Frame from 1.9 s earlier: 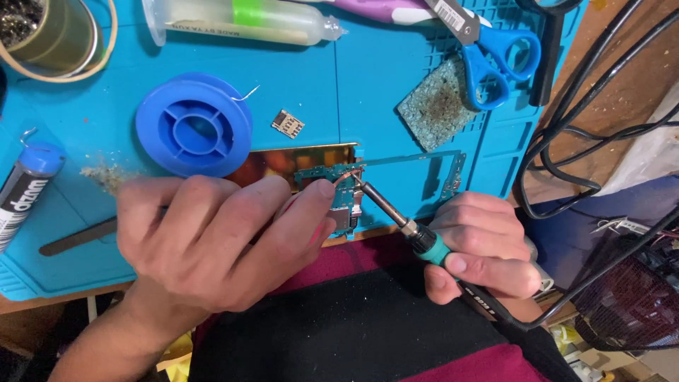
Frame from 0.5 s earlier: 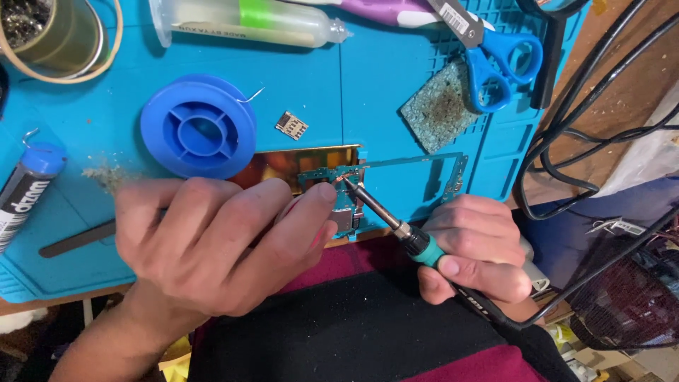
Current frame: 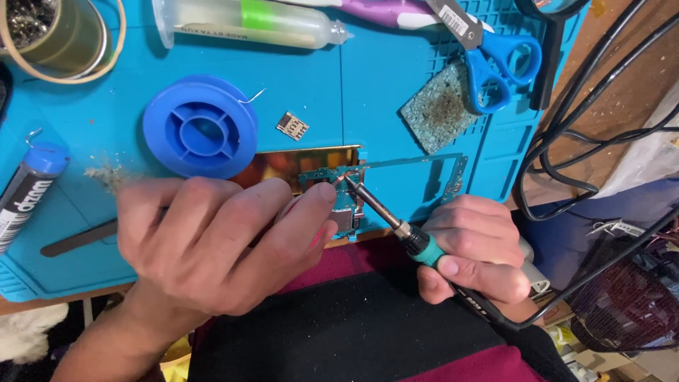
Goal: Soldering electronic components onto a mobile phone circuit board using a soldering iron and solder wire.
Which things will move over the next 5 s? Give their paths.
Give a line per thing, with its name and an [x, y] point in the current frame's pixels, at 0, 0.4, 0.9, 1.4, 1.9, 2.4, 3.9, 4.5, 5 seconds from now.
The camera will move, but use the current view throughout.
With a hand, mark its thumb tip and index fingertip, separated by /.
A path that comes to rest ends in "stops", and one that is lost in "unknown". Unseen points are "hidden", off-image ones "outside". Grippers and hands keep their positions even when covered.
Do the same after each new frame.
soldering iron with green grip: [418, 242] [416, 242] [416, 243] [460, 245] [426, 242] [419, 241] [421, 241] stops
pink spool of copper desoldering wick: [302, 221] [302, 221] [304, 220] [315, 233] [306, 224] [303, 221] [304, 217] [306, 214] [309, 214]
left hand: [330, 215]/[327, 185] [333, 220]/[326, 184] [332, 215]/[327, 184] [333, 221]/[341, 207] [338, 213]/[334, 200] [337, 216]/[333, 197] [337, 205]/[333, 194] [348, 207]/[335, 192] [346, 205]/[338, 191]
right hand: [426, 270]/[464, 267] [424, 272]/[462, 267] [426, 271]/[462, 266] [471, 277]/[509, 270] [445, 274]/[475, 265] [432, 271]/[465, 264] [435, 271]/[468, 267] stops

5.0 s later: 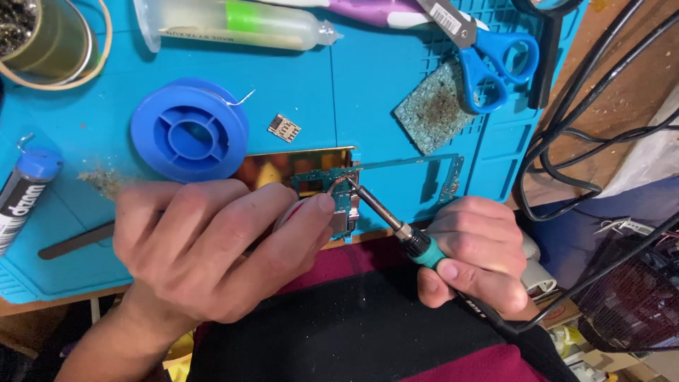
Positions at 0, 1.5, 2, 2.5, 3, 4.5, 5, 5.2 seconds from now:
soldering iron with green grip: [418, 244] [495, 242] [473, 250] [425, 247] [415, 241] stops
pink spool of copper desoldering wick: [297, 219] [253, 321] [290, 234] [295, 218] [292, 217] stops
left hand: [335, 209]/[327, 195] [290, 315]/[288, 289] [308, 213]/[314, 203] [315, 203]/[318, 186] [314, 203]/[317, 186] [316, 205]/[317, 188] stops
right hand: [429, 274]/[465, 272] [483, 274]/[530, 266] [471, 282]/[515, 275] [442, 281]/[473, 269] [428, 270]/[463, 264] stops

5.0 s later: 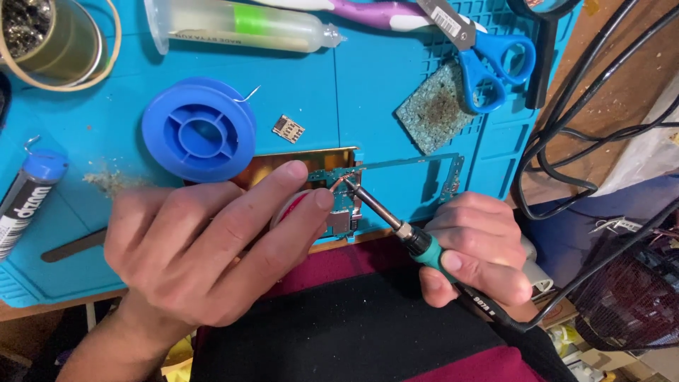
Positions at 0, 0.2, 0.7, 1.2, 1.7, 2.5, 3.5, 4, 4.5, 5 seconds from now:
soldering iron with green grip: [418, 242] [418, 242] [419, 242] [419, 242] [421, 242] [441, 253] [544, 268] [550, 280] [524, 282] [532, 259]
pink spool of copper desoldering wick: [297, 214] [298, 214] [300, 214] [300, 214] [303, 212] [312, 219] [121, 322] [148, 350] [134, 331] [239, 311]
left hand: [324, 204]/[325, 187] [325, 206]/[325, 186] [329, 206]/[328, 185] [334, 205]/[329, 185] [333, 201]/[331, 182] [333, 205]/[338, 191] [163, 316]/[126, 273] [198, 341]/[153, 307] [178, 331]/[144, 295] [260, 278]/[245, 288]
right hand: [432, 271]/[467, 266] [433, 271]/[466, 266] [432, 271]/[466, 264] [432, 273]/[468, 265] [436, 272]/[468, 267] [455, 289]/[488, 275] [567, 336]/[579, 293] [533, 316]/[582, 309] [537, 330]/[568, 306] [509, 288]/[574, 289]

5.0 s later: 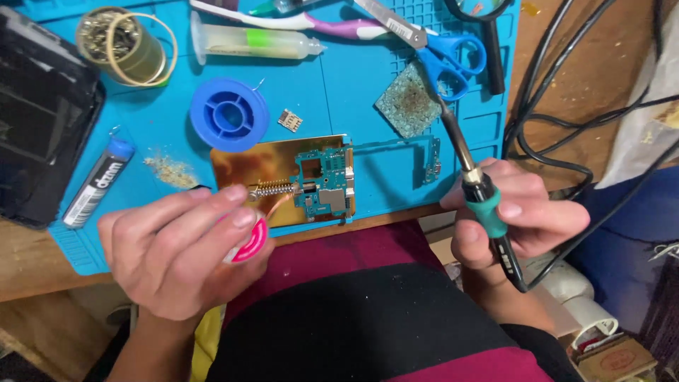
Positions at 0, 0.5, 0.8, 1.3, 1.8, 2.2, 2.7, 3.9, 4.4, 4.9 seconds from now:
soldering iron with green grip: [480, 191] [407, 203] [395, 203] [391, 199] [388, 199] [390, 199] [394, 201] [386, 200] stops
pink spool of copper desoldering wick: [244, 238] [288, 182] [280, 182] [277, 180] stops
left hand: [263, 219]/[248, 213] [299, 177]/[294, 160] [294, 183]/[289, 159] [289, 184]/[285, 158] [284, 181]/[286, 157] [286, 174]/[286, 156] stops
right hand: [465, 220]/[516, 211] [421, 225]/[443, 211] [409, 224]/[431, 212] [402, 222]/[425, 210] [399, 222]/[421, 210] [400, 224]/[423, 210] [407, 225]/[430, 213] [396, 223]/[417, 212] [398, 226]/[419, 213] [393, 220]/[414, 212]

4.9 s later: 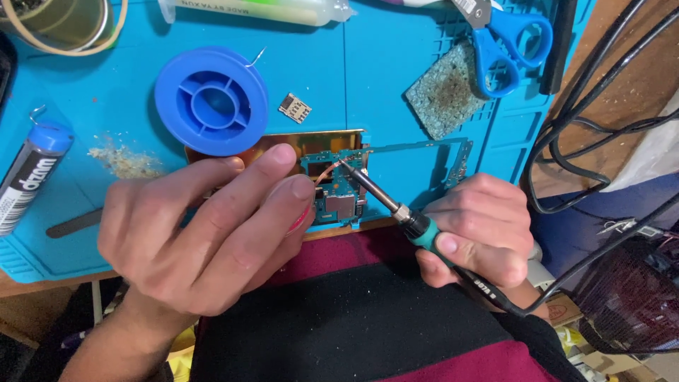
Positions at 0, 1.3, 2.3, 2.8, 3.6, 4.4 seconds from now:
soldering iron with green grip: [416, 225] [416, 226] [417, 225] [417, 226] [416, 228] [470, 234]
pink spool of copper desoldering wick: [291, 207] [291, 207] [290, 209] [290, 211] [289, 211] [273, 229]
left hand: [300, 197]/[305, 175] [300, 191]/[304, 177] [299, 193]/[303, 178] [296, 203]/[301, 179] [298, 209]/[301, 179] [294, 221]/[286, 198]
right hand: [426, 252]/[453, 246] [426, 254]/[455, 247] [435, 258]/[462, 247] [431, 255]/[461, 249] [431, 258]/[459, 251] [472, 272]/[525, 257]

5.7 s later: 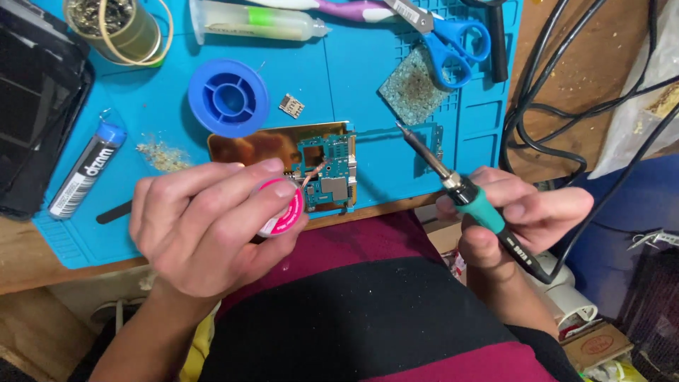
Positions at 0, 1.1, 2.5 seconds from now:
soldering iron with green grip: [464, 191] [434, 177] [401, 193]
pink spool of copper desoldering wick: [277, 207] [281, 173] [304, 175]
left hand: [301, 210]/[286, 187] [303, 167]/[294, 154] [323, 167]/[313, 157]
right hand: [475, 230]/[525, 215] [444, 207]/[473, 189] [416, 218]/[428, 203]

